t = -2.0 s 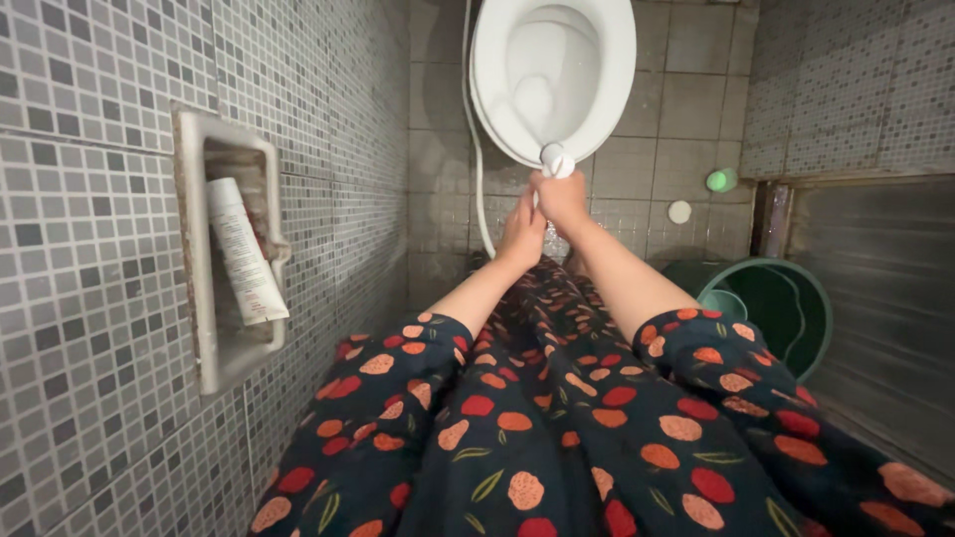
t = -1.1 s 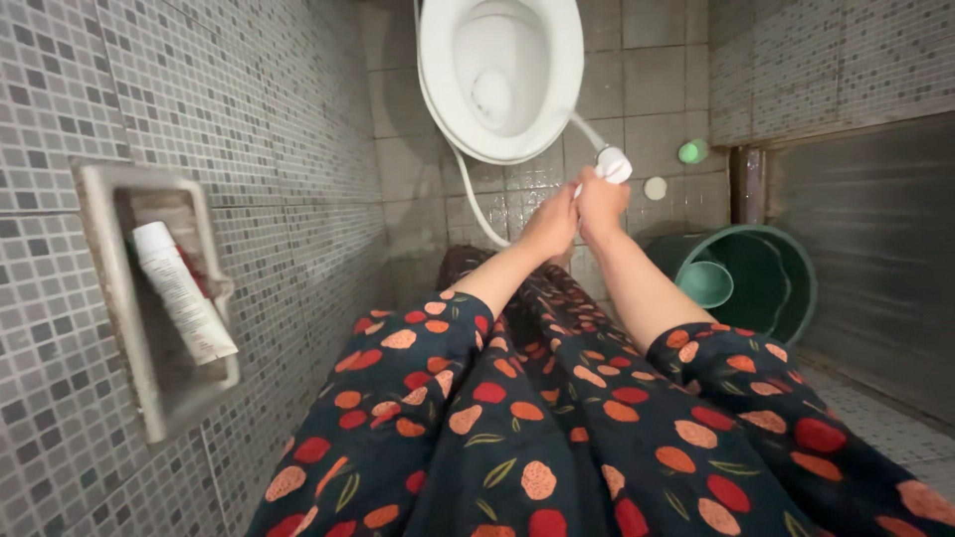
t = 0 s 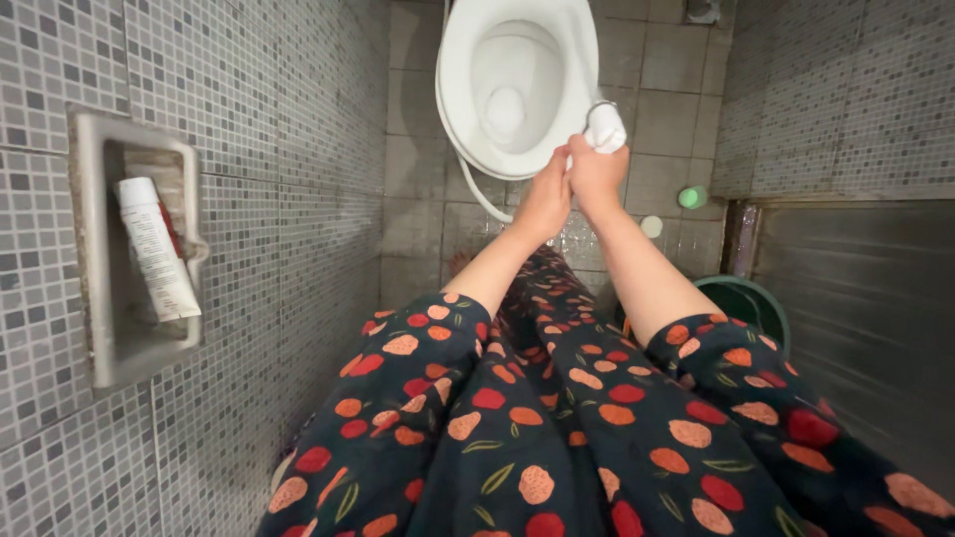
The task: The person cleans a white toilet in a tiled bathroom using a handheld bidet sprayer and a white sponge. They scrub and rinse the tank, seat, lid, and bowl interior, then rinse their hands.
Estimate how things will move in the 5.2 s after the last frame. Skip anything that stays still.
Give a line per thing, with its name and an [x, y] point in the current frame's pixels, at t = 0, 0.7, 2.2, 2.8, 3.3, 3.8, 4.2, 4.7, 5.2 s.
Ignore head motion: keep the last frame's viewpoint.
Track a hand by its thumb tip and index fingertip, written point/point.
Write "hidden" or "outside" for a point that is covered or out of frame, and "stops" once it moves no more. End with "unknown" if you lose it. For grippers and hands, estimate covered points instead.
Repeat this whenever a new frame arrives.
white handheld bidet sprayer: [601, 134] [549, 233] [470, 169] [472, 198] [524, 254] [572, 217] [582, 206] [603, 163] [645, 77]
left hand: [567, 171]/[567, 146] [524, 264]/[526, 240] [448, 204]/[451, 187] [447, 229]/[455, 216] [494, 271]/[501, 257] [542, 236]/[547, 225] [566, 220]/[564, 213] [597, 179]/[590, 175] [636, 102]/[625, 95]
right hand: [574, 139]/[577, 140] [532, 236]/[536, 238] [450, 177]/[457, 181] [456, 202]/[462, 209] [505, 249]/[509, 255] [552, 218]/[554, 222] [561, 206]/[562, 210] [579, 166]/[577, 169] [627, 83]/[626, 83]

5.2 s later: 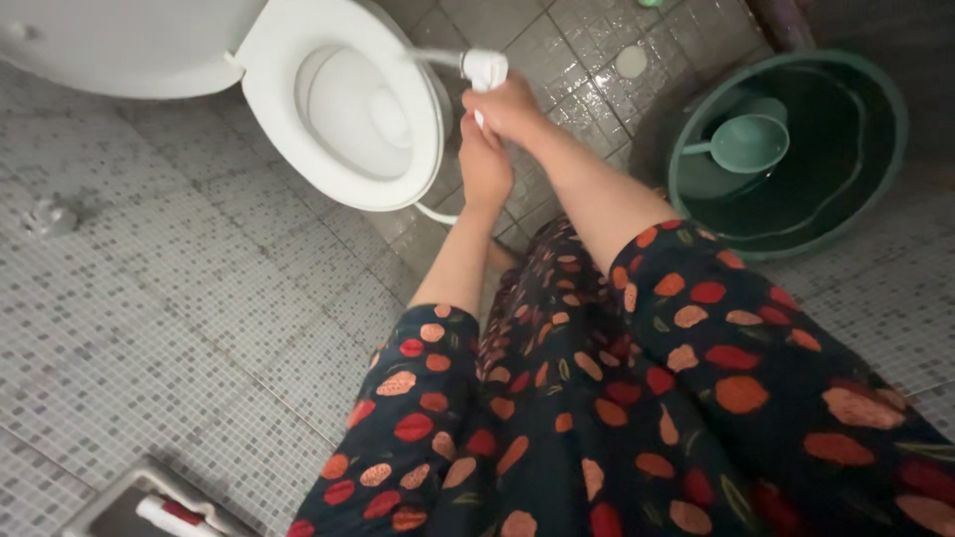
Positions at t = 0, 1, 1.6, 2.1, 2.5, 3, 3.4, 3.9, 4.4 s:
white handheld bidet sprayer: [483, 75] [460, 280] [408, 270] [352, 275] [265, 288] [354, 249] [500, 262] [515, 233] [416, 195]
white toilet seat: [343, 101] [343, 101] [343, 101] [343, 101] [343, 101] [343, 101] [341, 136] [349, 123] [157, 62]
left hand: [490, 120]/[479, 110] [452, 317]/[455, 303] [400, 314]/[399, 288] [356, 326]/[342, 296] [280, 337]/[244, 307] [366, 286]/[353, 262] [405, 231]/[402, 218] [411, 208]/[402, 188] [133, 102]/[104, 85]
right hand: [472, 95]/[474, 89] [446, 293]/[450, 289] [390, 285]/[412, 269] [339, 292]/[353, 279] [248, 304]/[266, 293] [339, 271]/[347, 262] [484, 256]/[491, 256] [500, 234]/[501, 235] [397, 203]/[398, 209]

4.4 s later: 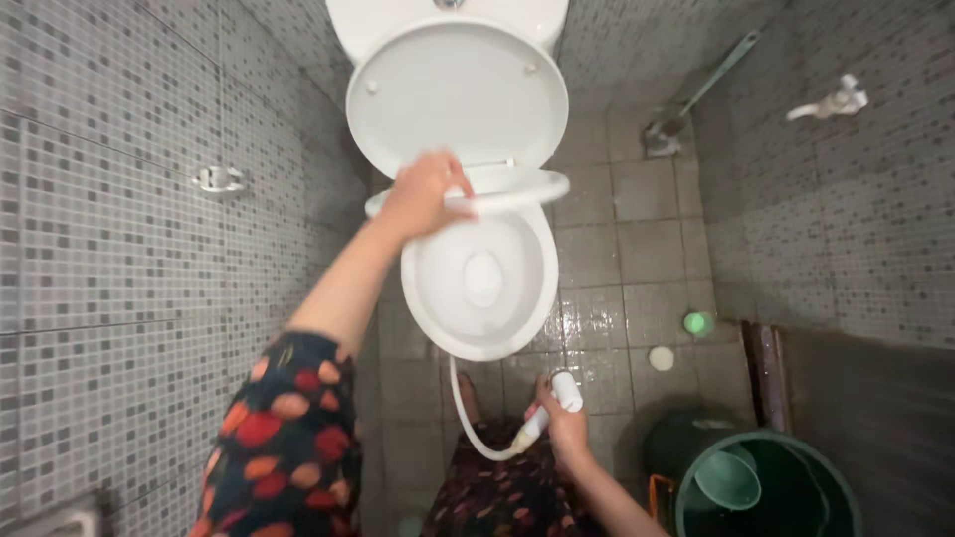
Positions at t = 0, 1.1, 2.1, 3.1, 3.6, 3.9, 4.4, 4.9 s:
white handheld bidet sprayer: [561, 400] [413, 199] [432, 204] [449, 238] [432, 202] [434, 185] [428, 189] [452, 192]
white toilet seat: [470, 194] [336, 165] stops
left hand: [471, 220]/[465, 200] [388, 206]/[419, 204] [404, 241]/[422, 222] [428, 267]/[446, 254] [413, 238]/[430, 221] [406, 219]/[419, 199] [391, 214]/[413, 198] [407, 214]/[430, 200]
right hand: [540, 394]/[536, 398] [375, 202]/[385, 202] [411, 223]/[419, 227] [430, 248]/[438, 250] [412, 215]/[422, 217] [410, 197]/[421, 199] [402, 195]/[407, 204] [423, 196]/[426, 205]

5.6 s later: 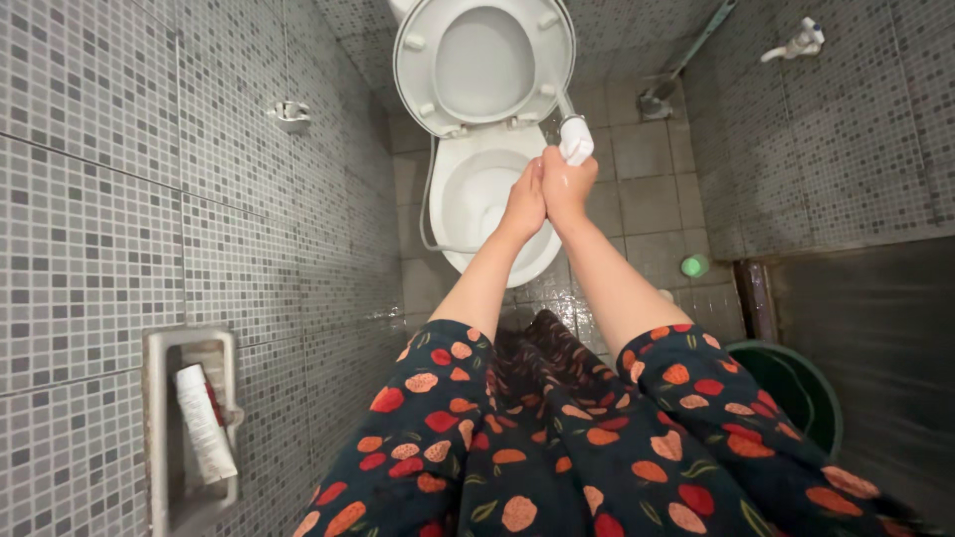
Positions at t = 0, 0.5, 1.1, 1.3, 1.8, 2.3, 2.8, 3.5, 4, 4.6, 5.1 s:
white handheld bidet sprayer: [575, 146] [594, 144] [498, 144] [469, 171] [460, 195] [548, 175] [580, 203] [567, 214] [567, 204] [572, 198] [584, 201]
left hand: [536, 160]/[551, 157] [554, 162]/[565, 162] [471, 174]/[480, 157] [445, 195]/[457, 182] [452, 221]/[457, 209] [513, 202]/[523, 186] [543, 221]/[556, 223] [531, 232]/[544, 229] [540, 226]/[554, 229] [545, 227]/[557, 225] [556, 224]/[566, 223]
right hand: [552, 147]/[551, 155] [569, 150]/[569, 158] [479, 152]/[483, 159] [453, 179]/[459, 187] [446, 204]/[453, 211] [526, 180]/[532, 183] [558, 206]/[558, 213] [541, 221]/[543, 223] [549, 210]/[551, 213] [553, 214]/[554, 219] [563, 212]/[562, 217]

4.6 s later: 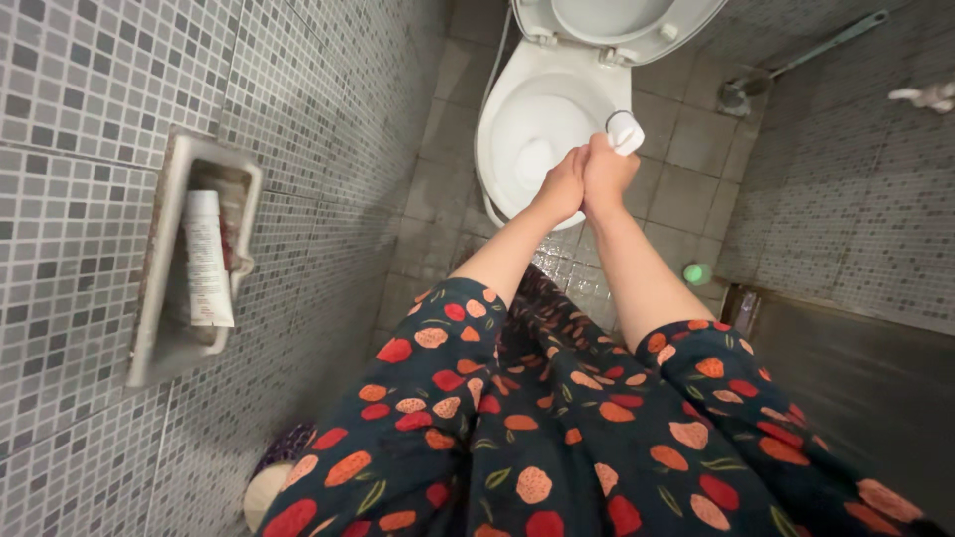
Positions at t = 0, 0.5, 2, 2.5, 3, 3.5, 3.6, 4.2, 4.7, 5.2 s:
white handheld bidet sprayer: [622, 137] [631, 147] [616, 111] [604, 169] [586, 275] [562, 363] [566, 368] [615, 374] [678, 306] [647, 256]
left hand: [580, 152]/[588, 158] [591, 155]/[597, 161] [589, 140]/[596, 146] [580, 197]/[593, 198] [556, 289]/[572, 288] [534, 360]/[542, 360] [534, 363]/[541, 365] [588, 357]/[588, 357] [638, 294]/[642, 295] [611, 264]/[618, 260]
right hand: [595, 143]/[592, 148] [608, 146]/[602, 151] [598, 121]/[600, 131] [588, 186]/[592, 195] [567, 283]/[569, 286] [547, 359]/[542, 364] [548, 365]/[543, 368] [601, 368]/[598, 369] [656, 302]/[651, 304] [627, 259]/[627, 259]

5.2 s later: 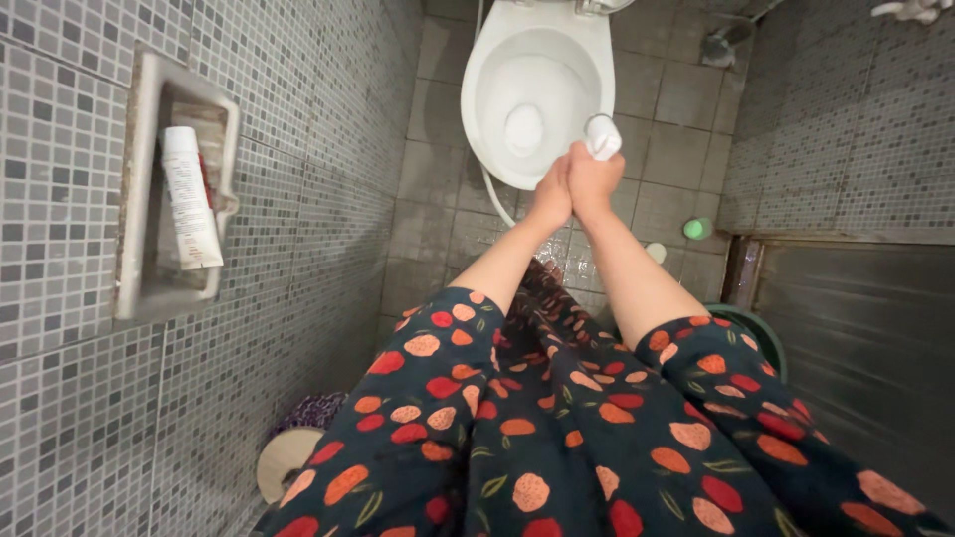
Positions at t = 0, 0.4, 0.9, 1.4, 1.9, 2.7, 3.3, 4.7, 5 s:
white handheld bidet sprayer: [601, 142] [596, 138] [580, 152] [593, 176] [640, 187] [647, 101] [687, 78] [661, 92] [674, 102]
left hand: [567, 159]/[576, 159] [562, 159]/[572, 161] [556, 170]/[564, 178] [567, 193]/[580, 214] [612, 202]/[627, 221] [624, 124]/[634, 146] [656, 97]/[646, 111] [640, 126]/[652, 147] [636, 137]/[646, 141]
right hand: [580, 145]/[581, 148] [576, 146]/[576, 146] [565, 156]/[567, 162] [575, 188]/[576, 198] [618, 193]/[618, 201] [623, 116]/[624, 115] [660, 83]/[663, 94] [642, 105]/[647, 115] [652, 107]/[653, 113]

